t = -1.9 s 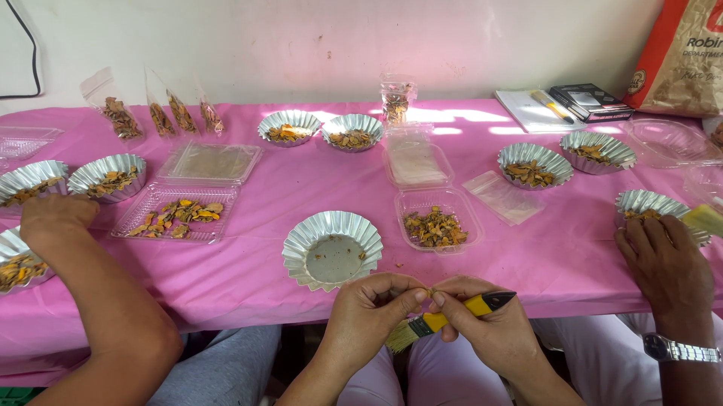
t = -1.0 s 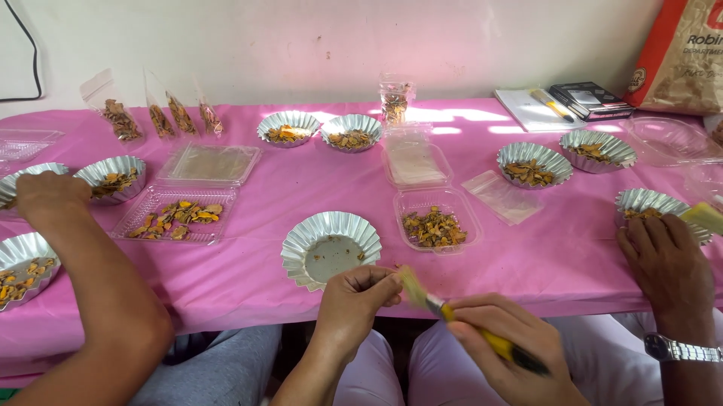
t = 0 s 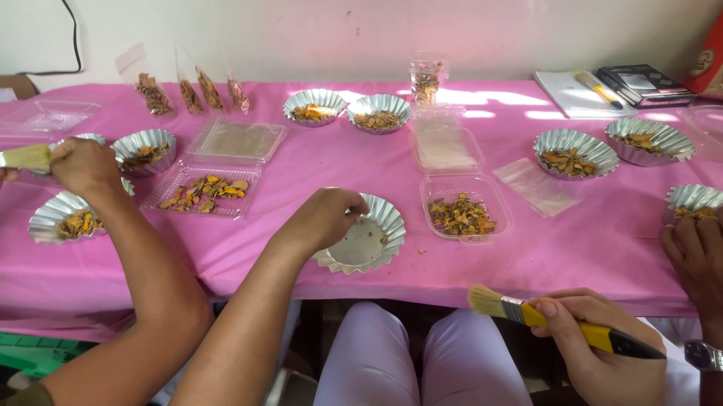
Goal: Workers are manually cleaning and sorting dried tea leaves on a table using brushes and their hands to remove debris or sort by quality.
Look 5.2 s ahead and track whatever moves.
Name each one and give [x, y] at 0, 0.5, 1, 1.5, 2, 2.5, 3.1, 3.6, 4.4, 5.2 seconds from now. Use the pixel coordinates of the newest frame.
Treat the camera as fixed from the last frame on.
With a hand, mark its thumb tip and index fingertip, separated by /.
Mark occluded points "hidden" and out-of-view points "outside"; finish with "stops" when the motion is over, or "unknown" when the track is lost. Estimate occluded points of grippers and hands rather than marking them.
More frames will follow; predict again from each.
yellow-handled paintbrush: [559, 321] [550, 328] [557, 323] [513, 317] [508, 313] [484, 322] [572, 326] [534, 333] [588, 345] [575, 350]
small dried leaf piece: hidden hidden hidden [434, 257] [442, 261] [471, 299] [451, 288] [441, 286] hidden hidden
left hand: [353, 215]/[367, 215] [361, 246]/[364, 244] [380, 223]/[386, 230] [429, 263]/[432, 265] [439, 269]/[441, 269] [464, 299]/[467, 295] [443, 289]/[448, 293] [441, 290]/[445, 297] [336, 206]/[362, 195] [340, 227]/[342, 239]
right hand: [549, 299]/[532, 311] [537, 302]/[523, 323] [552, 302]/[531, 310] [504, 300]/[492, 314] [497, 294]/[491, 315] [475, 297]/[468, 307] [565, 325]/[542, 311] [529, 339]/[511, 339] [580, 331]/[559, 353] [566, 327]/[545, 357]

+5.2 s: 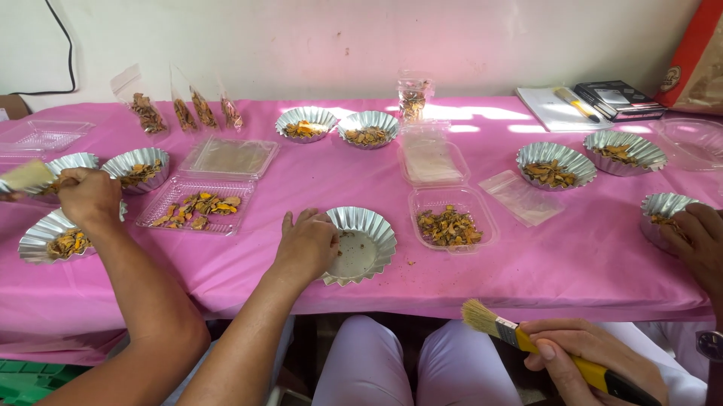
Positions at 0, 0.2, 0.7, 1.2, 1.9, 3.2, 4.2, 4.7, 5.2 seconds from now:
yellow-handled paintbrush: [554, 353] [550, 355] [541, 354] [515, 345] [543, 318] [599, 317] [566, 248] [552, 253] [552, 253]
nearly empty fluted metal tin: [351, 244] [351, 244] [351, 244] [351, 244] [351, 244] [354, 240] [341, 184] [335, 183] [335, 183]
left hand: [330, 242]/[333, 254] [328, 245]/[334, 253] [336, 245]/[339, 255] [415, 280]/[419, 277] [429, 286]/[431, 287] [305, 251]/[313, 240] [341, 223]/[345, 197] [377, 258]/[372, 259] [394, 262]/[397, 251]
right hand: [544, 331]/[526, 361] [543, 331]/[524, 363] [538, 331]/[519, 354] [510, 333]/[487, 348] [542, 318]/[514, 319] [626, 316]/[603, 304] [571, 282]/[548, 247] [523, 215]/[529, 228] [551, 189]/[546, 192]

